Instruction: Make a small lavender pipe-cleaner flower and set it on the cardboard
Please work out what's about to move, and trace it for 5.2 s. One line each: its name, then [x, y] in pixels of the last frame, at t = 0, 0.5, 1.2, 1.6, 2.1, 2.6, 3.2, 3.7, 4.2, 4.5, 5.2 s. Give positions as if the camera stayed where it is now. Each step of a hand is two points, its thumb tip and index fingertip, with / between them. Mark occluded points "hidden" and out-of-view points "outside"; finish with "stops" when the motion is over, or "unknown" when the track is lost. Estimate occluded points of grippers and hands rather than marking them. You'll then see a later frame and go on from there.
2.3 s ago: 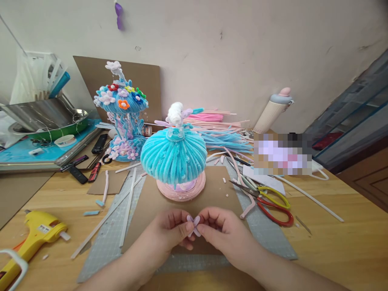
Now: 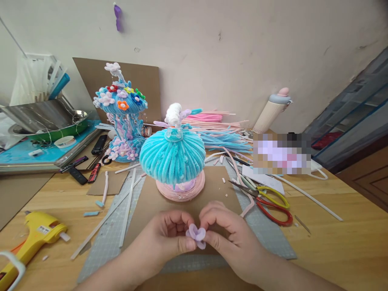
lavender pipe-cleaner flower: [196, 235] [196, 239] [199, 252] [195, 229] [193, 228] [194, 232] [194, 222] [194, 229] [190, 223] [193, 226] [193, 217]
left hand: [203, 244]/[196, 236] [202, 244]/[199, 243] [206, 259]/[201, 252] [197, 230]/[193, 228] [200, 234]/[192, 230] [203, 242]/[194, 236] [200, 225]/[196, 227] [201, 228]/[198, 236] [198, 225]/[191, 227] [203, 229]/[195, 232] [199, 219]/[197, 215]
right hand: [200, 230]/[201, 236] [196, 234]/[202, 235] [195, 247]/[204, 242] [199, 229]/[199, 220] [202, 226]/[198, 229] [206, 235]/[209, 246] [204, 215]/[203, 229] [202, 233]/[200, 238] [199, 230]/[196, 232] [201, 228]/[206, 238] [192, 222]/[198, 229]

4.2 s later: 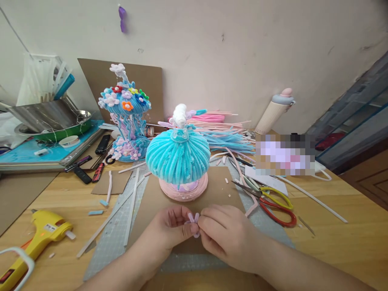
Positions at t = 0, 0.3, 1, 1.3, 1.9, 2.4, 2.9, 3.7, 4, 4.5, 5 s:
left hand: [203, 224]/[196, 227] [208, 229]/[200, 231] [204, 219]/[201, 215] [203, 219]/[198, 221] [206, 227]/[195, 223] [207, 230]/[196, 225] [201, 221]/[199, 225] [207, 221]/[200, 227] [205, 225]/[198, 227] [204, 225]/[198, 227] [202, 218]/[200, 224]
right hand: [203, 229]/[201, 232] [205, 228]/[211, 238] [197, 222]/[202, 228] [205, 226]/[198, 227] [204, 226]/[204, 233] [202, 225]/[201, 222] [205, 226]/[199, 226] [198, 224]/[201, 227] [206, 228]/[202, 231] [205, 227]/[203, 234] [200, 217]/[203, 222]

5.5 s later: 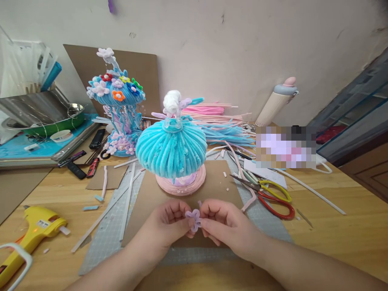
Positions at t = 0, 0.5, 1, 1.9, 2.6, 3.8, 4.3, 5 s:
lavender pipe-cleaner flower: [193, 220] [196, 224] [196, 225] [198, 235] [204, 253] [207, 263] [207, 260] [206, 258]
scissors with red and yellow handles: [265, 192] [265, 192] [265, 192] [265, 192] [260, 194] [298, 195] [275, 284] outside
left hand: [200, 218]/[195, 220] [195, 221]/[195, 219] [198, 222]/[195, 222] [202, 236]/[198, 232] [211, 255]/[209, 262] [211, 266]/[208, 271] [205, 253]/[205, 269] [203, 248]/[203, 266]
right hand: [198, 220]/[201, 226] [198, 224]/[196, 225] [196, 225]/[197, 223] [192, 232]/[199, 229] [249, 190]/[243, 188] [283, 194]/[283, 189] outside/[280, 290] outside

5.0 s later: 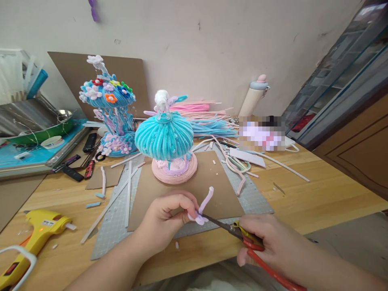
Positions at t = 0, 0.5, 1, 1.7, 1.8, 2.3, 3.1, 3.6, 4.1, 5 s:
lavender pipe-cleaner flower: [199, 217] [200, 221] [194, 197] [195, 210] [195, 210] [195, 208] [226, 202] [227, 199] [223, 171] [193, 192]
scissors with red and yellow handles: [249, 240] [251, 237] [238, 224] [232, 225] [231, 225] [229, 226] [258, 236] [258, 231] [255, 199] [227, 177]
left hand: [197, 212]/[197, 222] [196, 214]/[199, 227] [192, 201]/[192, 203] [190, 204]/[187, 222] [188, 203]/[186, 221] [189, 202]/[187, 219] [232, 200]/[223, 204] [234, 199]/[226, 205] [223, 169]/[225, 170] [200, 190]/[195, 190]
right hand: [235, 251]/[255, 252] [242, 245]/[255, 243] [226, 228]/[244, 229] [216, 237]/[233, 225] [216, 237]/[232, 225] [213, 232]/[229, 226] [255, 249]/[251, 252] [246, 228]/[250, 249] [238, 180]/[248, 209] [217, 176]/[220, 176]

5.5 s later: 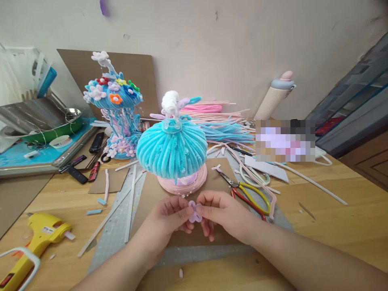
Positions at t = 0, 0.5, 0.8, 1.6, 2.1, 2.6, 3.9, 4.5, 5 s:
lavender pipe-cleaner flower: [195, 212] [194, 211] [198, 208] [197, 205] [198, 210] [197, 209] [201, 207] [197, 207] [196, 204]
right hand: [194, 207]/[199, 214] [193, 212]/[195, 211] [194, 208]/[197, 210] [192, 204]/[198, 208] [192, 210]/[197, 211] [196, 209]/[197, 211] [198, 206]/[200, 207] [199, 202]/[197, 204] [196, 205]/[197, 209]

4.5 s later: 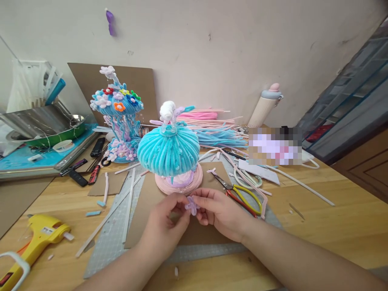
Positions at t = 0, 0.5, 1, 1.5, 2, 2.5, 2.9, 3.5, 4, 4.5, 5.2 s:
right hand: [193, 199]/[192, 203] [190, 202]/[192, 207] [192, 205]/[193, 210] [190, 206]/[192, 212] [192, 201]/[195, 207] [192, 201]/[193, 208] [193, 201]/[194, 207] [191, 204]/[193, 211] [193, 201]/[193, 208] [192, 201]/[193, 209] [190, 205]/[192, 214]

